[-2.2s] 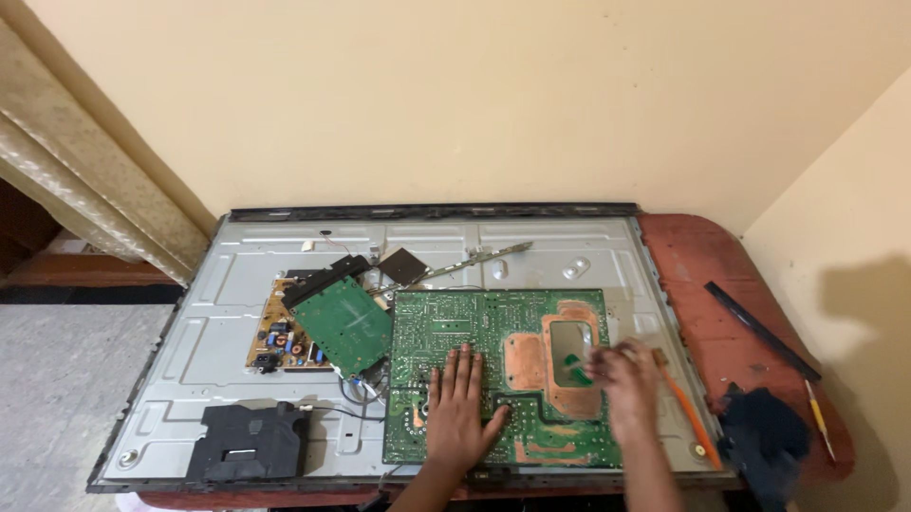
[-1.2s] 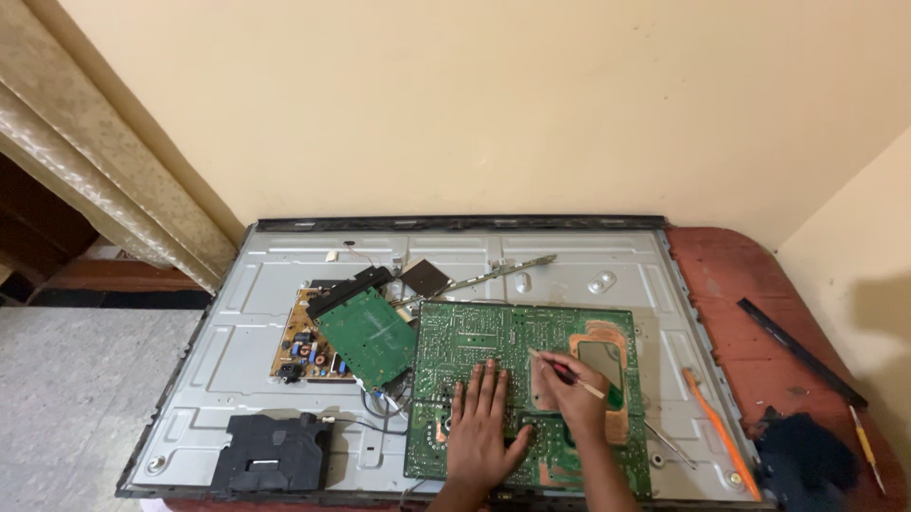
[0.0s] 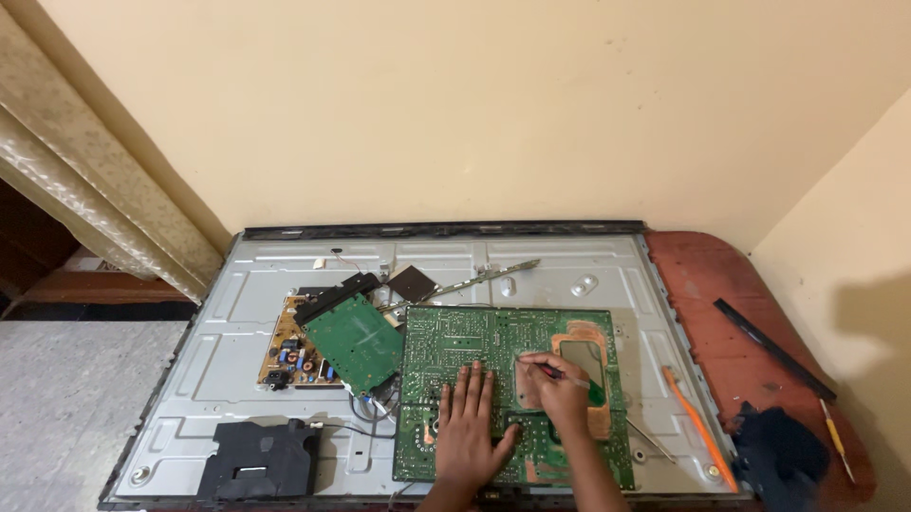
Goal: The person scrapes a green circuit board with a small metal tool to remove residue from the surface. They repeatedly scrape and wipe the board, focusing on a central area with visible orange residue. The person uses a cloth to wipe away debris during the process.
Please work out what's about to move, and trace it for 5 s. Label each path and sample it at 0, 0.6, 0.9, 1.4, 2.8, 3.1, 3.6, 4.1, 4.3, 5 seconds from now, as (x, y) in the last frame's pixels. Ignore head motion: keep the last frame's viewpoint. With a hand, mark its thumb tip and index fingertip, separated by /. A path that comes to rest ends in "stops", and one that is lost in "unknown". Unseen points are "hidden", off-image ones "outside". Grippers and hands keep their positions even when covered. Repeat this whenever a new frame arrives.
small metal scraper with red and black grip: (552, 371) (557, 362) (566, 366) (556, 362) (554, 357) stops
right hand: (529, 362)/(524, 356) (531, 354)/(528, 348) (542, 354)/(541, 347) (535, 352)/(537, 352) (532, 353)/(533, 352) (527, 349)/(530, 348) (523, 355)/(527, 356) (531, 349)/(534, 348) stops

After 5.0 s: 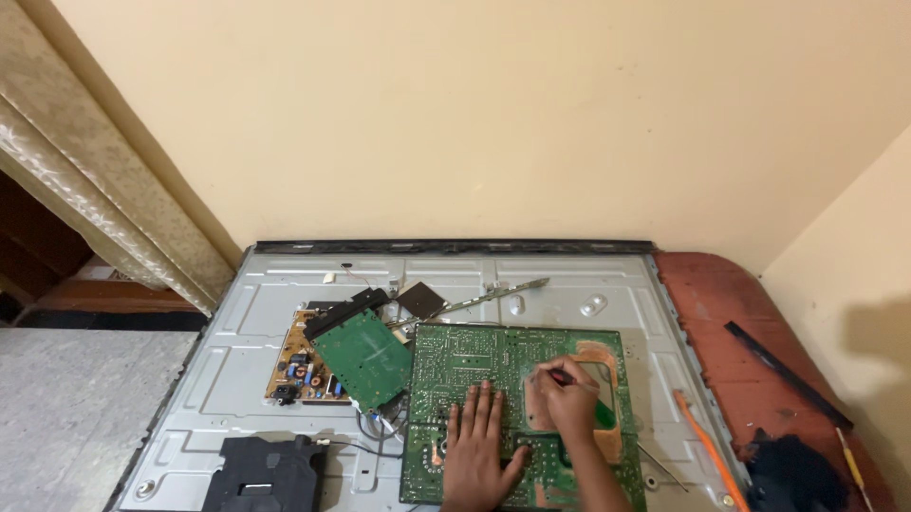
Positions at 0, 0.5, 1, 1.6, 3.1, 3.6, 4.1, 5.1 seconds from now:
small metal scraper with red and black grip: (562, 377) (573, 388) (577, 382) (572, 381) (584, 374) (623, 402) (676, 440) (567, 398)
left hand: (525, 444)/(492, 388) (524, 445)/(491, 388) (526, 443)/(496, 385) (528, 443)/(503, 386) (527, 443)/(503, 386) (528, 447)/(509, 393) (527, 455)/(510, 410) (532, 450)/(509, 391)
right hand: (542, 370)/(542, 369) (552, 373)/(549, 364) (556, 368)/(556, 358) (552, 369)/(553, 356) (553, 363)/(554, 356) outside (705, 436)/(696, 427) (552, 382)/(555, 375)

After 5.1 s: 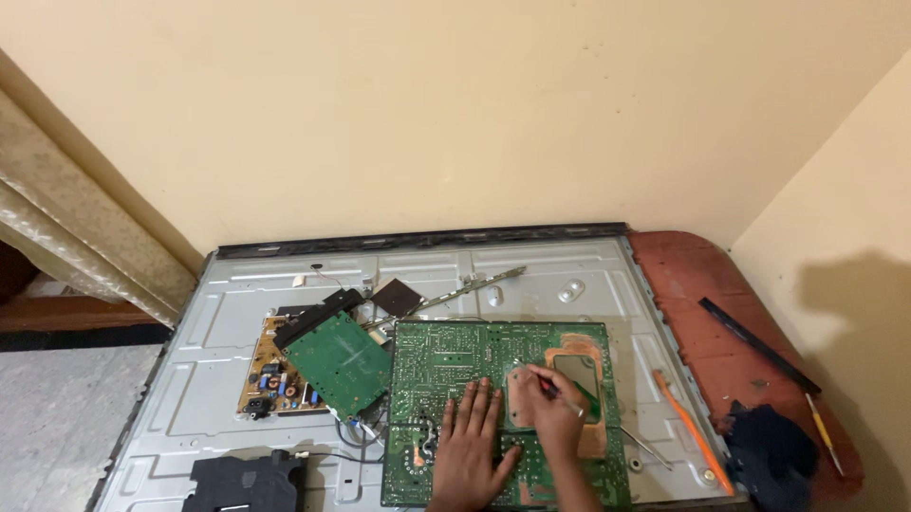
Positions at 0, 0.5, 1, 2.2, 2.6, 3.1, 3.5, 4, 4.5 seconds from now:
small metal scraper with red and black grip: (549, 390) (673, 389) (589, 352) (537, 368) (533, 362) (538, 372) (551, 385) (547, 382) (539, 374)
right hand: (534, 375)/(536, 367) (680, 376)/(680, 366) (609, 342)/(606, 332) (524, 362)/(521, 360) (522, 360)/(520, 357) (521, 368)/(523, 364) (529, 379)/(528, 374) (527, 373)/(528, 368) (522, 369)/(523, 363)

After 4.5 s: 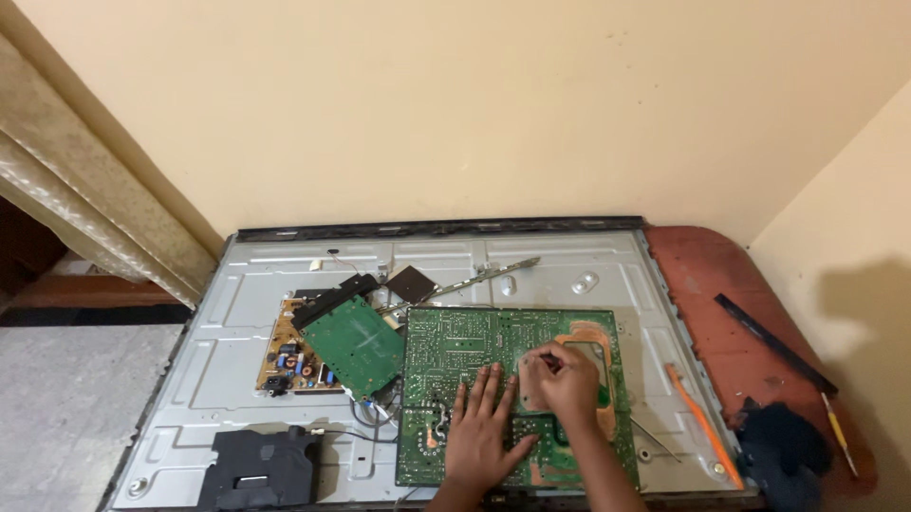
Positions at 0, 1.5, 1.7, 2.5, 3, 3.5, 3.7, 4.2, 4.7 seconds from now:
small metal scraper with red and black grip: (551, 361) (541, 380) (564, 381) (665, 378) (712, 359) (634, 374) (601, 353) (593, 345) (591, 346)
left hand: (533, 433)/(509, 372) (537, 432)/(511, 370) (535, 434)/(507, 373) (535, 437)/(507, 376) (527, 398)/(505, 349) (524, 399)/(509, 351) (530, 400)/(516, 351) stops
right hand: (535, 356)/(535, 350) (532, 368)/(530, 365) (542, 373)/(540, 363) (689, 381)/(682, 368) (687, 332)/(689, 323) (616, 350)/(621, 338) (589, 343)/(594, 329) (575, 332)/(581, 329) (574, 333)/(581, 328)

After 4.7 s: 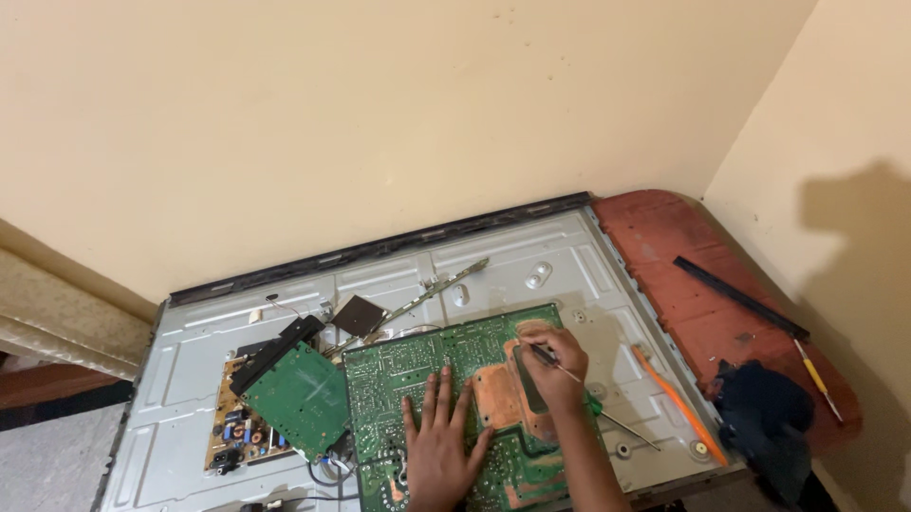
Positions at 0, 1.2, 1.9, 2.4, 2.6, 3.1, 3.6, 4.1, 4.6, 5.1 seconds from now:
small metal scraper with red and black grip: (548, 357) (550, 359) (538, 364) (537, 359) (542, 358) (518, 357) (527, 361) (542, 358) (524, 358) (532, 351)
left hand: (490, 427)/(465, 378) (479, 455)/(459, 400) stops
right hand: (529, 345)/(534, 340) (529, 345)/(532, 341) (522, 350)/(524, 343) (516, 348)/(517, 341) (515, 341)/(517, 335) (502, 348)/(504, 341) (506, 349)/(509, 345) (518, 343)/(519, 338) (505, 346)/(511, 341) (512, 341)/(515, 333)

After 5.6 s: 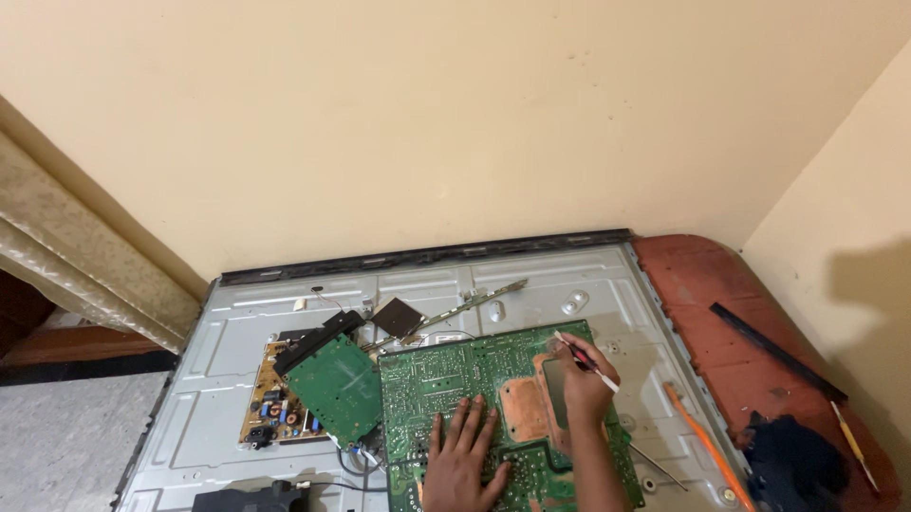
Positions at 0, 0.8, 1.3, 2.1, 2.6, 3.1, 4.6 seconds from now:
small metal scraper with red and black grip: (587, 361) (582, 353) (585, 350) (573, 342) (608, 355) (580, 367) (561, 369)
right hand: (562, 344)/(567, 335) (556, 345)/(553, 339) (554, 346)/(551, 341) (553, 341)/(549, 339) (582, 349)/(584, 342) (559, 354)/(565, 351) (541, 358)/(547, 357)

